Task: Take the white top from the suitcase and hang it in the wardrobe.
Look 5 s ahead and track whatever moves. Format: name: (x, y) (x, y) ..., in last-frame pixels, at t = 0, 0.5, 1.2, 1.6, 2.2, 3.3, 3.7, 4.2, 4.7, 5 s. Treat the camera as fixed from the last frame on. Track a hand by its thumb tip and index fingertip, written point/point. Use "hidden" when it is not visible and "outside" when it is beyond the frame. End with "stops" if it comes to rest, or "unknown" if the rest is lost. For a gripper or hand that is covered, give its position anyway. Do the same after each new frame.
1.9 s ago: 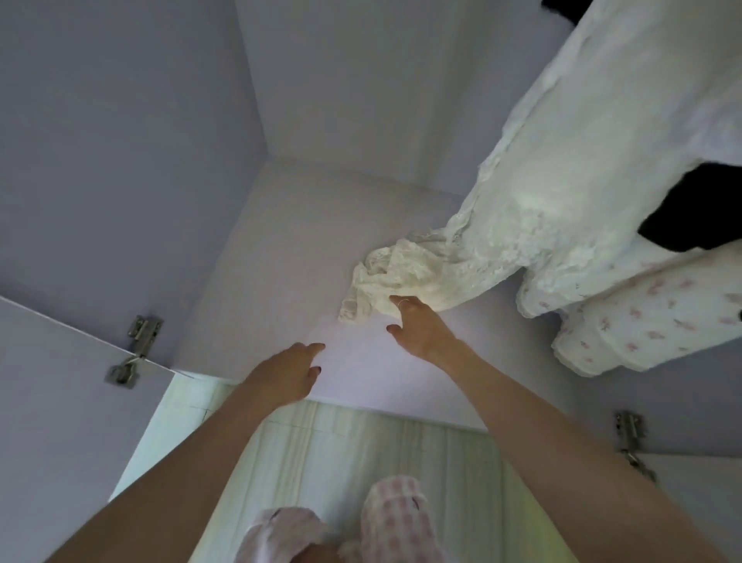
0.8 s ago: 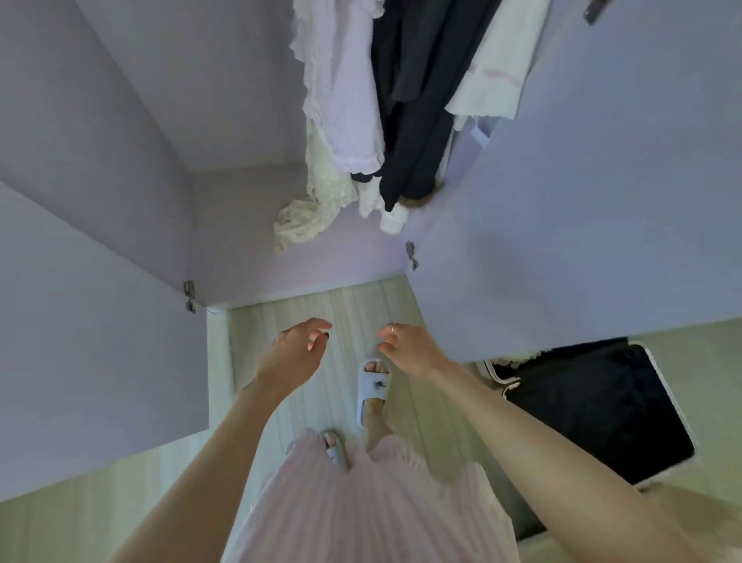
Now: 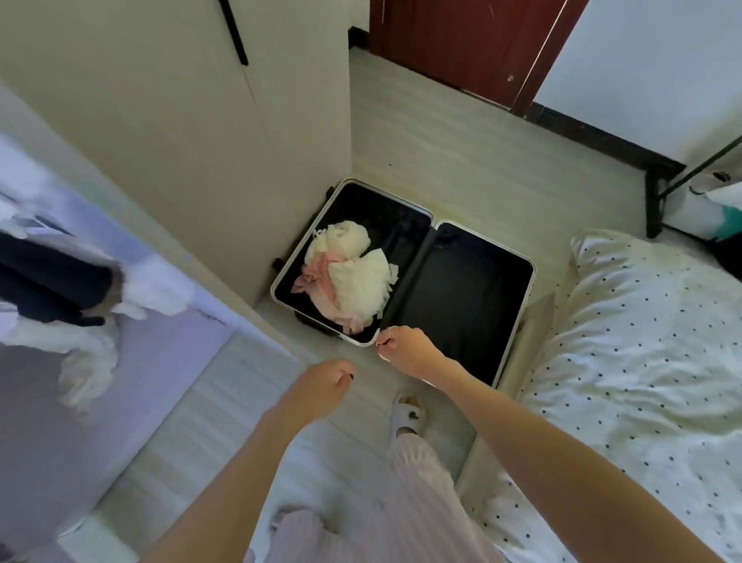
white ruffled top: (363, 286) (363, 286) (363, 285) (375, 274) (403, 230) outside outside outside outside outside
left hand: (344, 370)/(354, 368) (368, 298)/(373, 297) (348, 280)/(345, 269) (363, 275)/(360, 270) (389, 176)/(386, 199) unknown
right hand: (379, 347)/(377, 350) (413, 281)/(410, 282) (383, 278)/(382, 276) (395, 270)/(391, 270) (432, 218)/(430, 230) outside outside outside outside outside

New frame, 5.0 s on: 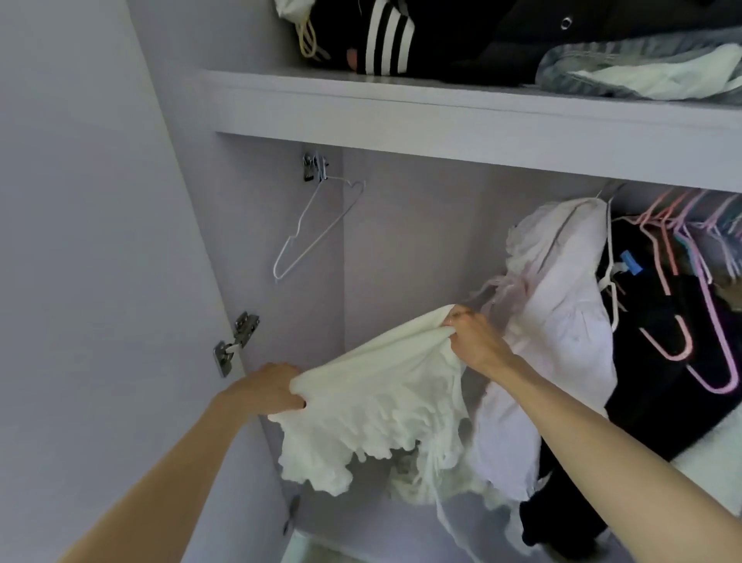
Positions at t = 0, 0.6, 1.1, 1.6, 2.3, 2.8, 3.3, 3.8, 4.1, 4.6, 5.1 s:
white ruffled top: (377, 395) (354, 377) (364, 357) (354, 352) (303, 352) (279, 378) (289, 368) (303, 381) (322, 395) (343, 420) (322, 409)
white wire hanger: (320, 218) (320, 218) (320, 218) (320, 218) (320, 218) (323, 217) (363, 210) (391, 238) (398, 303) (419, 358) (428, 374)
left hand: (305, 402)/(304, 385) (322, 325)/(312, 337) (372, 300)/(370, 295) (352, 281)/(354, 286) (274, 279)/(283, 280) (264, 302)/(286, 298) (268, 300)/(290, 296) (294, 307)/(310, 304) (309, 333)/(319, 326) (335, 356)/(342, 360) (309, 340)/(314, 342)
right hand: (465, 331)/(445, 327) (389, 294)/(370, 292) (388, 290)/(371, 296) (386, 285)/(368, 287) (321, 248)/(318, 248) (303, 215)/(294, 226) (344, 200)/(336, 207) (386, 230)/(384, 231) (400, 267)/(401, 288) (424, 321)/(421, 342) (433, 348)/(449, 360)

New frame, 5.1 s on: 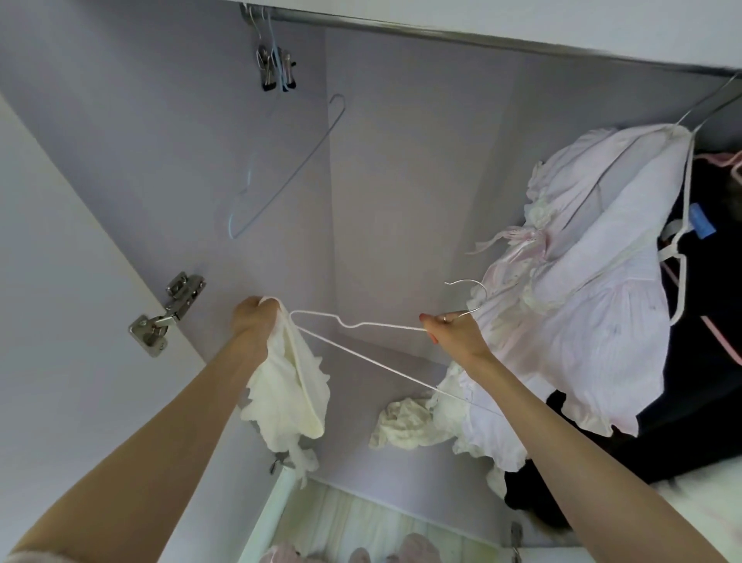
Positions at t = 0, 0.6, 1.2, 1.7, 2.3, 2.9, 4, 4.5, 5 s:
white ruffled top: (288, 389) (332, 367) (310, 377) (293, 380) (308, 382) (326, 366) (334, 355) (341, 350) (360, 356)
white wire hanger: (417, 348) (379, 333) (372, 303) (344, 261) (305, 277) (321, 302) (335, 322) (351, 300) (371, 286)
left hand: (272, 306)/(278, 309) (344, 291)/(352, 295) (331, 283)/(346, 279) (302, 256)/(321, 270) (266, 268)/(267, 294) (291, 287)/(286, 313) (299, 313)/(296, 337) (312, 282)/(324, 288) (288, 285)/(295, 290)
right hand: (425, 320)/(443, 339) (392, 275)/(386, 318) (398, 285)/(395, 287) (325, 343)/(337, 328) (398, 380)/(402, 364) (458, 334)/(464, 338) (415, 282)/(409, 272) (415, 292)/(429, 302) (441, 308)/(460, 296)

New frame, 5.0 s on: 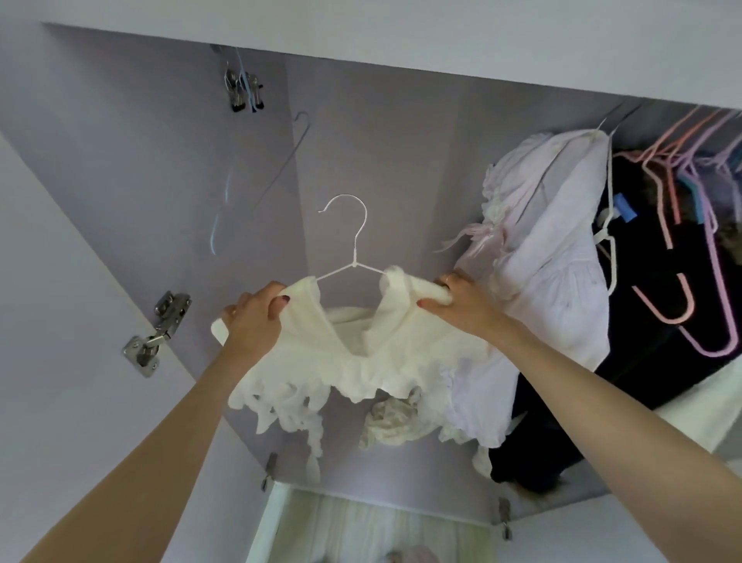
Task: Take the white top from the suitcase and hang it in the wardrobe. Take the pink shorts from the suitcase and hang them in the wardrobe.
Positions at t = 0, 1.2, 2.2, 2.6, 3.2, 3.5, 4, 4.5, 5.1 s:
white ruffled top: (348, 354) (512, 258) (575, 244) (569, 240) (539, 247) stops
white wire hanger: (354, 288) (553, 146) hidden hidden (584, 144) stops
left hand: (274, 294)/(281, 298) (417, 118)/outside (394, 127)/outside (409, 180)/(463, 50) (481, 435)/(490, 386) outside outside outside outside
right hand: (419, 302)/(433, 290) (568, 210)/(576, 199) (651, 223)/(657, 238) (639, 238)/(652, 237) (659, 475)/(647, 455) outside outside outside outside

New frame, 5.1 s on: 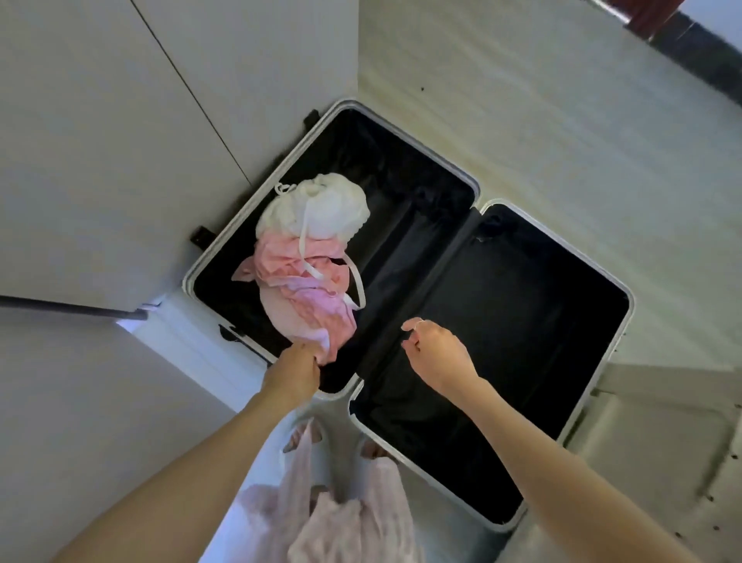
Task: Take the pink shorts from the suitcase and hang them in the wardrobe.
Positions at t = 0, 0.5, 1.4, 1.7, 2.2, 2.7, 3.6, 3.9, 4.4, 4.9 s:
pink checked shorts: (304, 290) (307, 291) outside hidden hidden hidden hidden hidden hidden hidden
left hand: (306, 364)/(322, 360) (322, 347)/(325, 338) unknown
right hand: (405, 338)/(402, 325) (372, 309)/(366, 303) unknown

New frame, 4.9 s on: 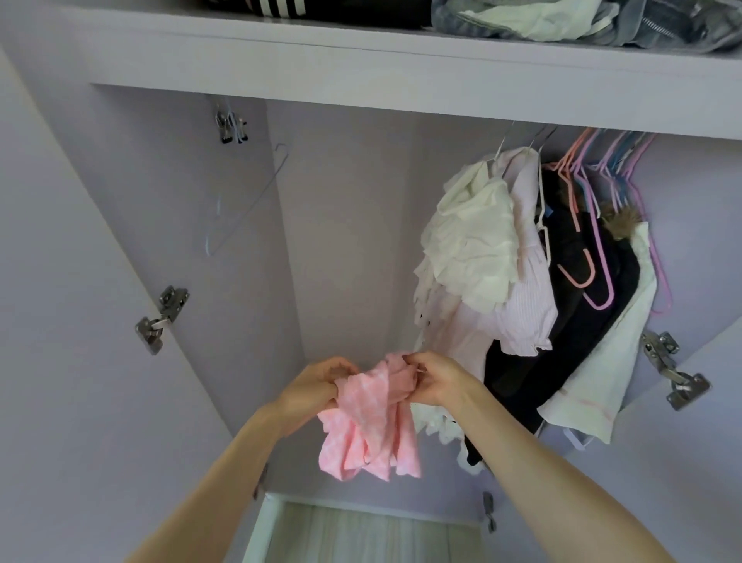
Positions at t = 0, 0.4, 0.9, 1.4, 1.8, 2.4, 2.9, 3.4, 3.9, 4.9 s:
pink checked shorts: (371, 420) (417, 421) (392, 487) (390, 423) (376, 396) (376, 437) (392, 431) (345, 442) (277, 388) (221, 383)
light blue wire hanger: (246, 195) (246, 195) (246, 195) (246, 195) (246, 195) (246, 195) (246, 195) (246, 195) (246, 195) (235, 171)
left hand: (338, 399)/(360, 383) (350, 362)/(346, 342) (378, 428)/(377, 365) (332, 375)/(335, 381) (292, 343)/(295, 349) (317, 394)/(319, 401) (305, 398)/(303, 417) (269, 404)/(267, 402) (215, 339)/(218, 343) (201, 313)/(205, 311)
right hand: (398, 368)/(391, 363) (397, 380)/(395, 384) (407, 392)/(398, 404) (463, 356)/(444, 358) (459, 340)/(453, 342) (427, 340)/(433, 342) (403, 367)/(439, 379) (412, 360)/(400, 362) (337, 327)/(335, 334) (224, 184)/(207, 177)

